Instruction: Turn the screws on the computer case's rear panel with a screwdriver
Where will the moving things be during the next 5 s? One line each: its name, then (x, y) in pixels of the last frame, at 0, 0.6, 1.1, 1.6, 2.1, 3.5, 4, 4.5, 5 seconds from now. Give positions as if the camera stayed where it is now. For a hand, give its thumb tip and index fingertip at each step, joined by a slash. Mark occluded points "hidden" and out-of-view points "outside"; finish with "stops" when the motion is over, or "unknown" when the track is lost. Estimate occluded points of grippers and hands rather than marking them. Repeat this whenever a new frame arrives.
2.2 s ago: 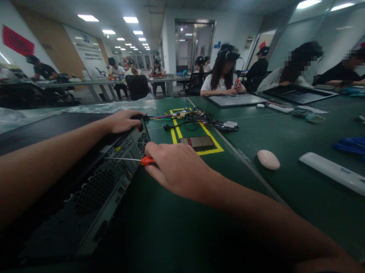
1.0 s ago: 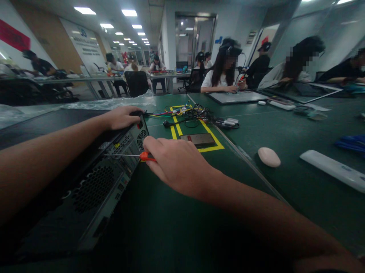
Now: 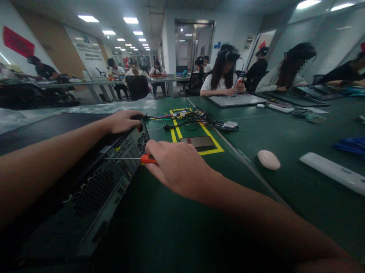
right hand: (150, 160)/(152, 155) (144, 161)/(154, 161) (152, 158)/(148, 152) (147, 164)/(153, 159) (146, 168)/(148, 157) (144, 160)/(155, 163) (154, 157)/(147, 152) (152, 156)/(149, 152) (149, 162)/(152, 156)

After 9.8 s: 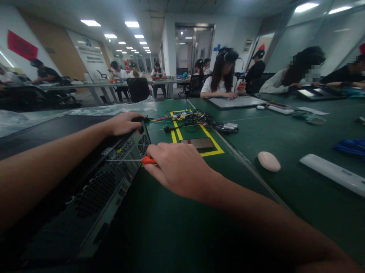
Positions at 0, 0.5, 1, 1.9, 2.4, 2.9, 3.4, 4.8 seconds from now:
right hand: (147, 164)/(155, 160) (149, 164)/(148, 155) (151, 160)/(151, 157) (148, 164)/(154, 160) (147, 169)/(149, 159) (153, 161)/(150, 160) (150, 163)/(151, 160) (150, 160)/(151, 155)

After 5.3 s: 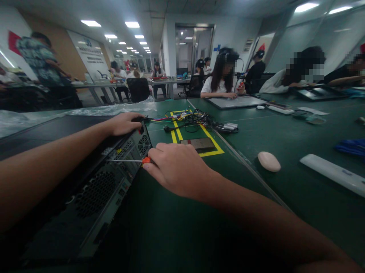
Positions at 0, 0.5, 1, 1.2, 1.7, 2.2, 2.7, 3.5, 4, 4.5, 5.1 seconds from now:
right hand: (144, 164)/(155, 165) (151, 161)/(148, 157) (151, 160)/(150, 157) (151, 161)/(151, 157) (149, 165)/(152, 159) (143, 165)/(155, 165) (151, 161)/(147, 155) (149, 161)/(149, 157) (149, 161)/(149, 157) (149, 161)/(150, 158) (145, 164)/(152, 158)

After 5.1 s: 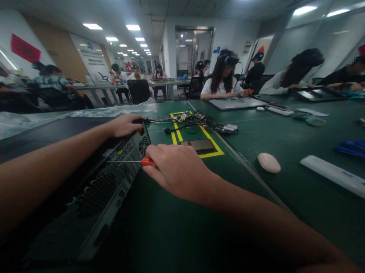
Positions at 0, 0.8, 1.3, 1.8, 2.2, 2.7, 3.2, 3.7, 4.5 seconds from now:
right hand: (145, 166)/(152, 160) (150, 163)/(149, 156) (154, 158)/(148, 154) (153, 159)/(148, 154) (153, 158)/(149, 155) (152, 159)/(147, 153) (152, 159)/(148, 154) (151, 161)/(148, 154) (144, 166)/(152, 163)

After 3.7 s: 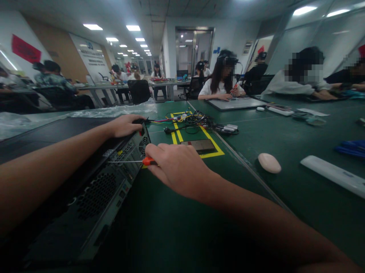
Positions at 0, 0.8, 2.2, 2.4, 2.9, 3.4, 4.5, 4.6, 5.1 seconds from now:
right hand: (151, 162)/(149, 154) (145, 166)/(153, 163) (149, 167)/(145, 168) (149, 168)/(145, 168) (152, 167)/(146, 167) (149, 166)/(150, 170) (147, 159)/(149, 162) (146, 160)/(150, 162) (151, 158)/(147, 158)

